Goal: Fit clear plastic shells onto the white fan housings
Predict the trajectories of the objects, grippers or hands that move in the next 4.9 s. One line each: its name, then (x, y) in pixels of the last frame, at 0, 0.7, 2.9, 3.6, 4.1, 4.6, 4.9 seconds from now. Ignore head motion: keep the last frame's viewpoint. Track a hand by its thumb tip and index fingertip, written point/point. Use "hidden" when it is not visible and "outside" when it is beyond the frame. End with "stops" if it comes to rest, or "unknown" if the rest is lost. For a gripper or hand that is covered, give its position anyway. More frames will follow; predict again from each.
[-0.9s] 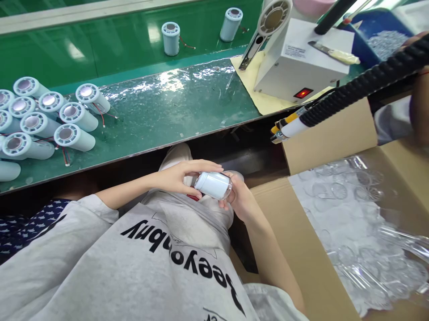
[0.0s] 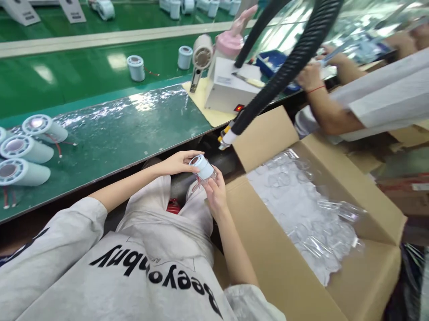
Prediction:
white fan housing: (202, 167) (197, 182) (123, 76) stops
clear plastic shell: (204, 169) (201, 184) (123, 78) stops
white fan housing: (45, 128) (45, 128) (107, 149) (172, 188) (175, 188) (177, 196) (178, 197)
left hand: (200, 174)/(207, 155) (192, 191)/(201, 170) (104, 129)/(119, 149) (180, 201)/(184, 179) (176, 199)/(184, 176) (173, 214)/(189, 185) (172, 215)/(189, 185)
right hand: (208, 177)/(209, 166) (198, 198)/(199, 178) unknown

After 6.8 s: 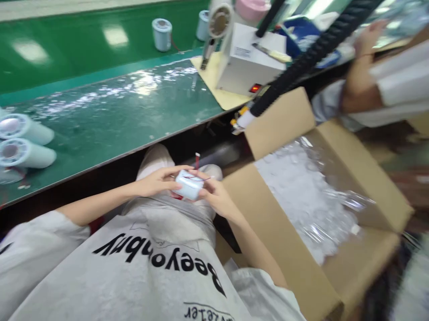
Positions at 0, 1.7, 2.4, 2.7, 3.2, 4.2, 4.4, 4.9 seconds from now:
white fan housing: (189, 185) (146, 34) stops
clear plastic shell: (192, 186) (147, 37) stops
white fan housing: (27, 129) (100, 126) (107, 117) (159, 169) (174, 170) (181, 179) (184, 177) (224, 142)
clear plastic shell: hidden hidden (203, 176) (189, 165) (193, 174) (196, 181) (197, 179) (225, 148)
left hand: (182, 190)/(193, 169) (114, 135)/(113, 120) (125, 127)/(117, 114) (166, 147)/(171, 163) (185, 180)/(186, 163) (180, 196)/(195, 166) (181, 193)/(195, 160) (225, 146)/(226, 134)

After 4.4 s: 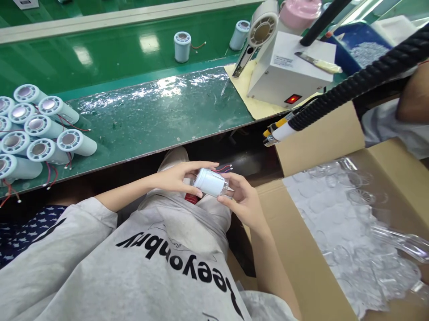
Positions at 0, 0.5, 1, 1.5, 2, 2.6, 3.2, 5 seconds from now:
white fan housing: (210, 182) (266, 152) (251, 177) (247, 188) (245, 191) (241, 187) (231, 187) (155, 33)
clear plastic shell: (222, 186) (268, 159) (261, 183) (255, 191) (252, 194) (244, 190) (234, 190) (156, 37)
white fan housing: (76, 143) (76, 143) (76, 143) (76, 143) (76, 143) (76, 143) (76, 143) (82, 153)
left hand: (203, 198)/(221, 166) (256, 156)/(256, 144) (222, 191)/(242, 169) (218, 202)/(244, 177) (216, 205)/(244, 182) (221, 202)/(236, 172) (214, 199)/(229, 174) (81, 162)/(96, 147)
right hand: (215, 196)/(219, 177) (253, 163)/(257, 156) (234, 192)/(241, 176) (244, 197)/(239, 181) (254, 181)/(231, 192) (229, 202)/(231, 185) (221, 195)/(219, 170) unknown

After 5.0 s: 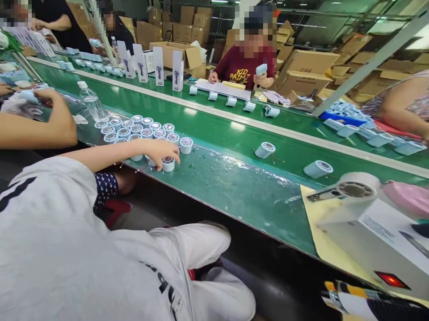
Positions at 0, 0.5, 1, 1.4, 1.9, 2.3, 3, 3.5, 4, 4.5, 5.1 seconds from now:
white fan housing: (168, 163) (183, 162) (217, 215) (225, 248) (225, 245) (232, 253) (236, 263) (237, 267) (276, 276) (311, 289) (273, 300)
clear plastic shell: hidden hidden hidden (250, 283) (248, 270) (244, 269) (246, 283) (243, 280) (277, 285) (312, 296) (273, 310)
left hand: (164, 167)/(176, 165) (191, 153)/(189, 164) (227, 207)/(221, 216) (239, 248)/(232, 252) (231, 250)/(231, 253) (223, 273)/(241, 255) (220, 275)/(250, 267) (217, 278)/(250, 271) (259, 283)/(287, 273) (292, 287)/(311, 279) (242, 299)/(283, 301)

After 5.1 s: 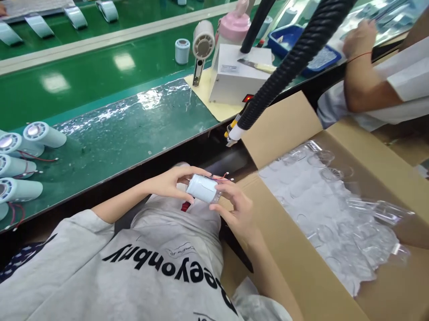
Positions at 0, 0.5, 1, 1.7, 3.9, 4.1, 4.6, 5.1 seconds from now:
white fan housing: (202, 188) (195, 200) (194, 205) (193, 200) (132, 73) stops
clear plastic shell: (210, 191) (204, 202) (201, 207) (200, 202) (132, 75) stops
white fan housing: hidden hidden hidden hidden (101, 157) (154, 190) (178, 190) (184, 191)
clear plastic shell: hidden hidden hidden hidden (235, 187) (189, 191) (194, 193) (198, 194)
left hand: (195, 206)/(213, 177) (186, 219)/(207, 189) (183, 224)/(204, 193) (186, 218)/(200, 186) (104, 166)/(104, 149) (154, 167)/(164, 180) (186, 206)/(189, 181) (185, 205)/(192, 177)
right hand: (208, 205)/(213, 188) (209, 201)/(207, 191) (211, 190)/(202, 200) (202, 205)/(204, 197) (236, 183)/(224, 176) (188, 196)/(178, 182) (191, 193)/(191, 200) (189, 207)/(188, 191)

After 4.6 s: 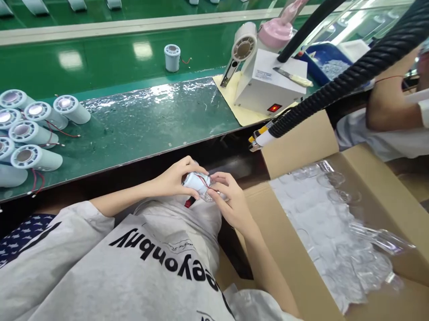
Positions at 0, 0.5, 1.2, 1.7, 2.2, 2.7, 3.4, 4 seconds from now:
white fan housing: (196, 184) (202, 186) (205, 194) (206, 195) (215, 187) (215, 186) (181, 166) (178, 168)
clear plastic shell: (212, 190) (216, 191) (217, 197) (214, 197) (222, 191) (228, 194) (229, 160) (229, 185)
left hand: (204, 200)/(207, 177) (203, 199)/(211, 174) (197, 211)/(217, 183) (196, 211)/(216, 185) (206, 201)/(224, 173) (208, 201)/(221, 175) (179, 178)/(180, 157) (179, 180)/(175, 160)
right hand: (210, 189)/(207, 195) (205, 202)/(206, 187) (215, 204)/(216, 187) (222, 192)/(216, 189) (234, 181)/(221, 184) (238, 184)/(224, 185) (236, 156)/(227, 158) (252, 190)/(232, 191)

